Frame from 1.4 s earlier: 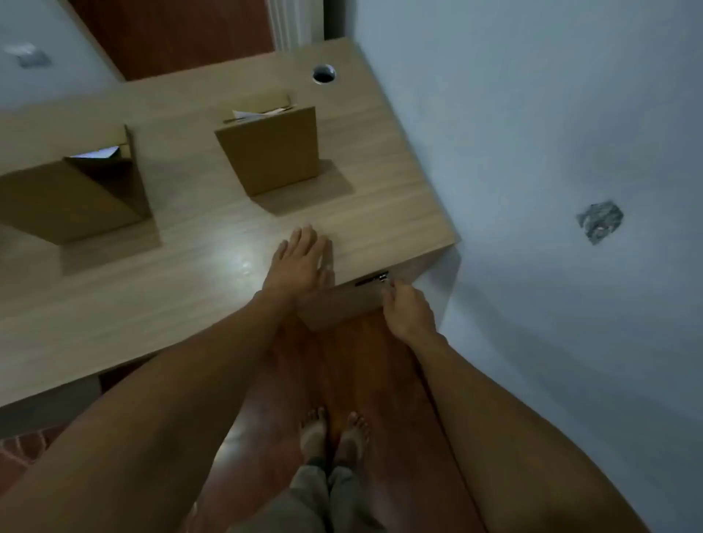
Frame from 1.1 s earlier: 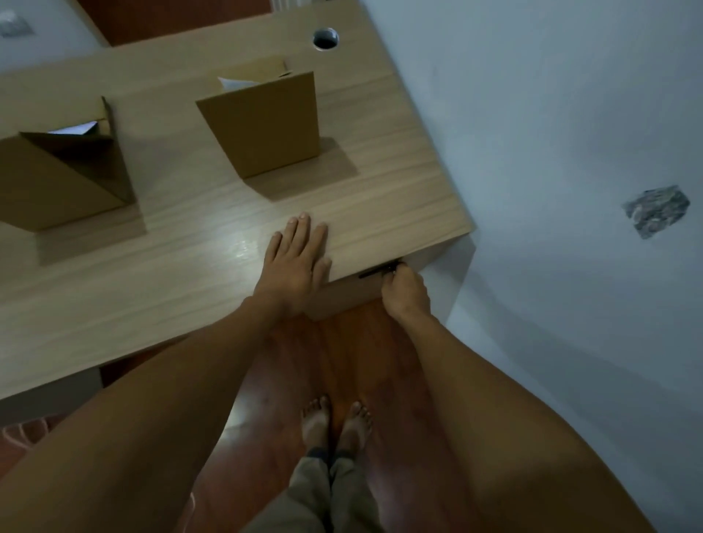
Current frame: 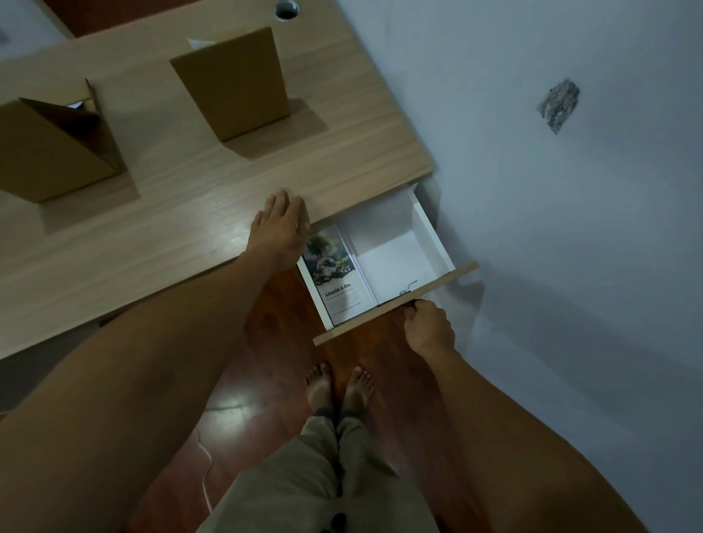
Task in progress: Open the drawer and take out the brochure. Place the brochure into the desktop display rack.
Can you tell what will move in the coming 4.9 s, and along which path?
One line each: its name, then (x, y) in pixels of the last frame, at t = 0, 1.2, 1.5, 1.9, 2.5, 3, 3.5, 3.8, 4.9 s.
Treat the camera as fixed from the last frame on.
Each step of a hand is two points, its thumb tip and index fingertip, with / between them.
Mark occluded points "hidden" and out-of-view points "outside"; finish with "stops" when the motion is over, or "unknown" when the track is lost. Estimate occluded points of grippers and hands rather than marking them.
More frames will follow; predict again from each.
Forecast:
stack of assorted brochures: (336, 273) (336, 273) (339, 272) (338, 273) (337, 273) (354, 273) (368, 240) (276, 197) outside
left hand: (306, 219)/(299, 207) (337, 276)/(335, 281) (335, 276)/(335, 282) (337, 278)/(335, 284) (333, 274)/(330, 278) (335, 269)/(326, 276) (353, 248)/(357, 238) (264, 207)/(258, 194) outside
right hand: (411, 307)/(408, 315) (378, 279)/(378, 276) (366, 283)/(369, 286) (359, 281)/(365, 274) (353, 281)/(358, 272) (368, 280)/(370, 280) (383, 257)/(379, 250) (302, 212)/(297, 203) outside

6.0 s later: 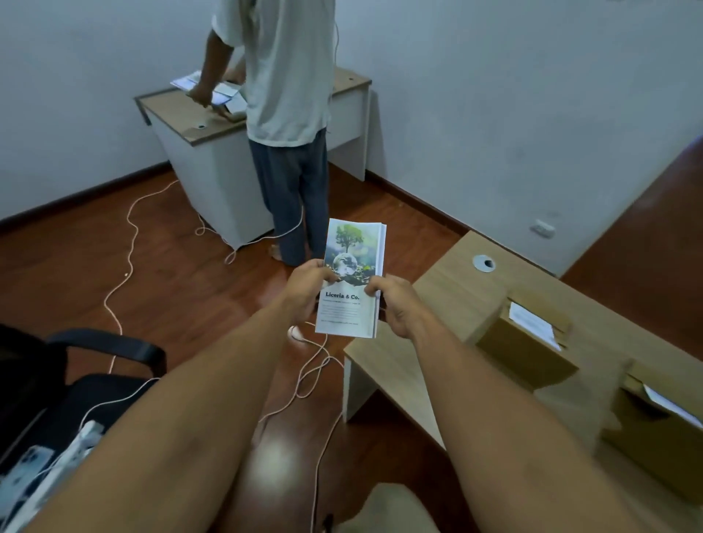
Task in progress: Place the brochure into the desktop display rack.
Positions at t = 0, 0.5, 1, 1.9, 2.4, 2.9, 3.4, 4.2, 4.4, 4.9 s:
stack of assorted brochures: (351, 278) (301, 236) (317, 193) (415, 164) (504, 142) (596, 164) (649, 200) outside outside outside
left hand: (336, 283)/(337, 273) (289, 238)/(291, 231) (307, 193)/(309, 190) (408, 160)/(412, 160) (496, 139)/(501, 138) (591, 155)/(598, 160) (646, 192)/(655, 196) outside outside outside
right hand: (363, 295)/(361, 287) (309, 243)/(310, 245) (322, 199)/(324, 200) (416, 170)/(417, 173) (502, 151)/(503, 152) (587, 173)/(591, 176) (635, 204)/(638, 210) outside outside outside

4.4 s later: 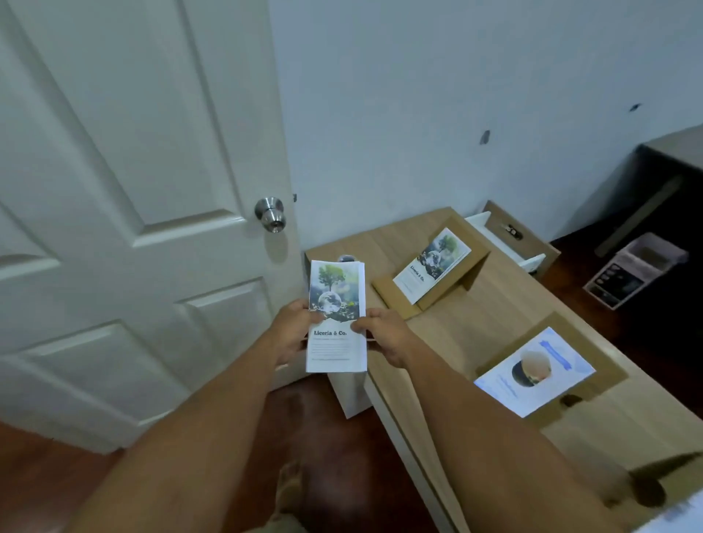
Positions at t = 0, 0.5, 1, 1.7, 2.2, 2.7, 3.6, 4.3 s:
stack of assorted brochures: (336, 315) (358, 265) (376, 260) (367, 250) (368, 251) (367, 249) (373, 251) (363, 251)
left hand: (323, 323)/(326, 311) (346, 264)/(353, 259) (369, 256)/(374, 251) (358, 239)/(361, 240) (362, 240)/(361, 239) (358, 234)/(358, 237) (373, 240)/(375, 240) (367, 239)/(368, 239)
right hand: (354, 328)/(350, 322) (368, 274)/(369, 270) (389, 259)/(398, 261) (377, 250)/(381, 251) (382, 257)/(384, 254) (382, 255)/(385, 254) (395, 255)/(395, 248) (411, 255)/(410, 255)

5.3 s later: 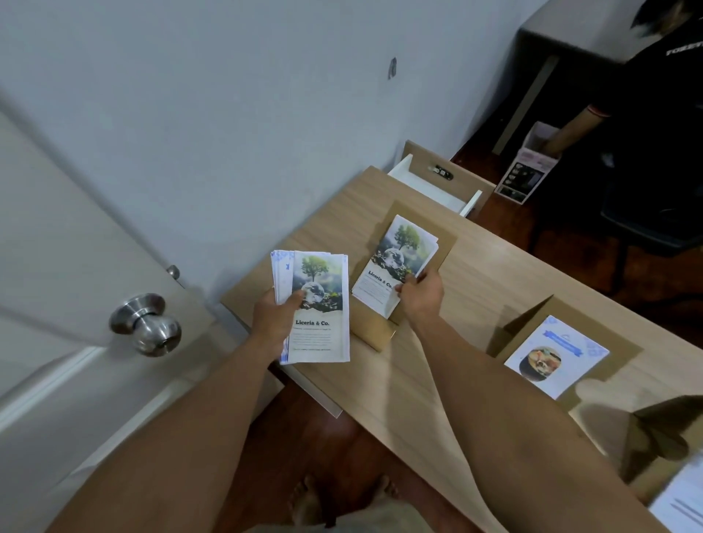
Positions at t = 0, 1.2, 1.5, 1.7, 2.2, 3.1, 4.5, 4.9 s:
stack of assorted brochures: (313, 307) (324, 312) (331, 319) (321, 327) (339, 352) (361, 418) (462, 427) (482, 422)
green tree-cover brochures: hidden hidden hidden (344, 340) (399, 367) (434, 435) outside outside
left hand: (304, 293)/(302, 292) (311, 299)/(310, 296) (323, 306)/(322, 301) (332, 313)/(329, 309) (333, 334)/(333, 331) (351, 404)/(346, 400) (432, 397)/(434, 395) (453, 393)/(457, 391)
right hand: (412, 280)/(413, 279) (375, 295)/(374, 309) (351, 317)/(373, 326) (365, 324)/(380, 340) (417, 346)/(415, 356) (435, 411)/(431, 415) (490, 425)/(485, 419) (515, 417)/(511, 414)

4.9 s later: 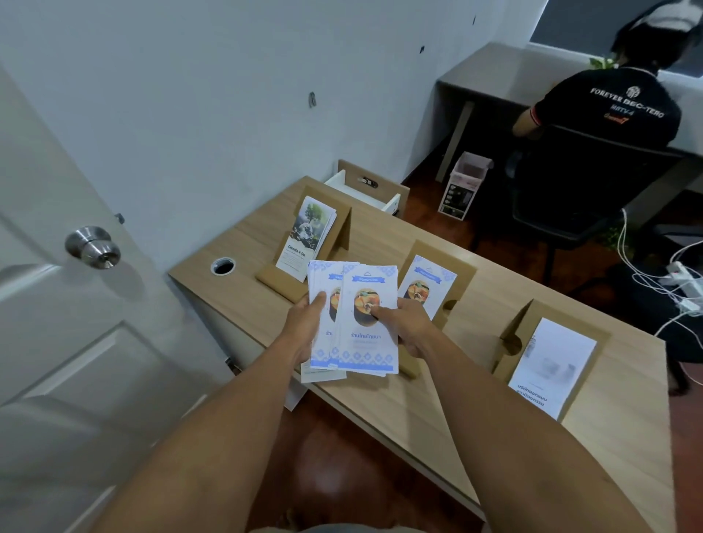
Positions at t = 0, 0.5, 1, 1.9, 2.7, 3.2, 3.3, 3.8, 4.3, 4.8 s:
stack of assorted brochures: (349, 318) (355, 315) (349, 312) (349, 319) (344, 322) (342, 331) (344, 333) (350, 332) (350, 333) (378, 335)
blue food-cover brochures: (368, 319) (372, 314) (367, 312) (360, 319) (389, 301) (414, 295) stops
left hand: (326, 296)/(333, 298) (330, 296)/(335, 296) (321, 289)/(333, 294) (325, 293)/(337, 298) (323, 298)/(331, 304) (322, 308)/(331, 317) (324, 310)/(332, 319) (330, 310)/(339, 317) (331, 309)/(339, 316) (359, 313)/(366, 315)
right hand: (370, 309)/(372, 311) (374, 306)/(378, 306) (367, 305)/(371, 303) (379, 302)/(371, 314) (414, 299)/(411, 302) (434, 299)/(429, 300) (435, 303)/(429, 303) (438, 305)/(434, 304) (433, 324)/(431, 324) (403, 315)/(410, 330)

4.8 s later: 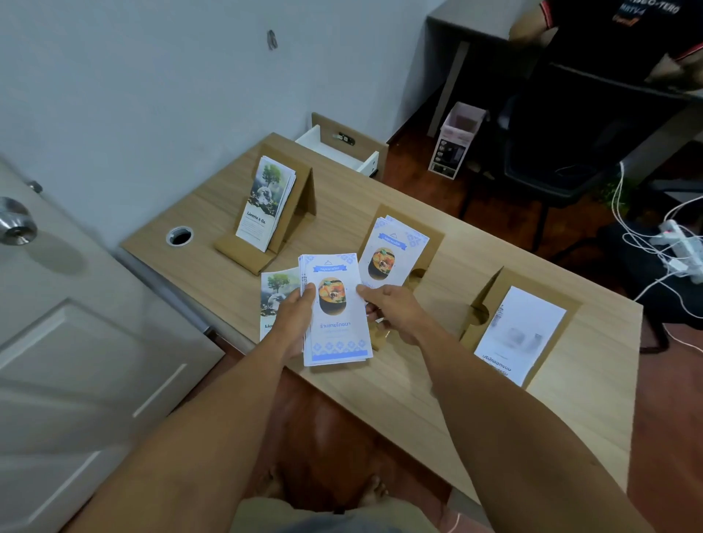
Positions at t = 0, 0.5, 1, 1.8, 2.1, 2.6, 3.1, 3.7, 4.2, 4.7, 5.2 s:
stack of assorted brochures: (334, 309) (335, 356) (323, 412) (343, 427) (378, 429) (454, 413) (481, 387) (481, 370) (450, 370) (444, 366) (433, 375)
blue food-cover brochures: hidden (372, 349) (396, 418) (396, 422) (416, 450) stops
white brochures with grey picture: hidden hidden hidden hidden hidden hidden (495, 390) (500, 373) (490, 381) (524, 345) (529, 344)
left hand: (313, 287)/(322, 288) (324, 331)/(333, 332) (301, 386)/(311, 389) (323, 399)/(336, 404) (360, 395)/(371, 398) (434, 394)/(436, 387) (466, 369)/(466, 362) (468, 358)/(471, 351) (459, 358)/(466, 353) (432, 350)/(438, 349) (420, 361)/(427, 361)
right hand: (359, 288)/(368, 303) (389, 343)/(393, 355) (418, 427)/(412, 428) (422, 413)/(420, 421) (400, 418)/(410, 430) (479, 411)/(485, 411) (506, 382)/(505, 384) (524, 362)/(515, 365) (516, 375)/(536, 386) (546, 349)/(559, 360) (549, 353)/(547, 359)

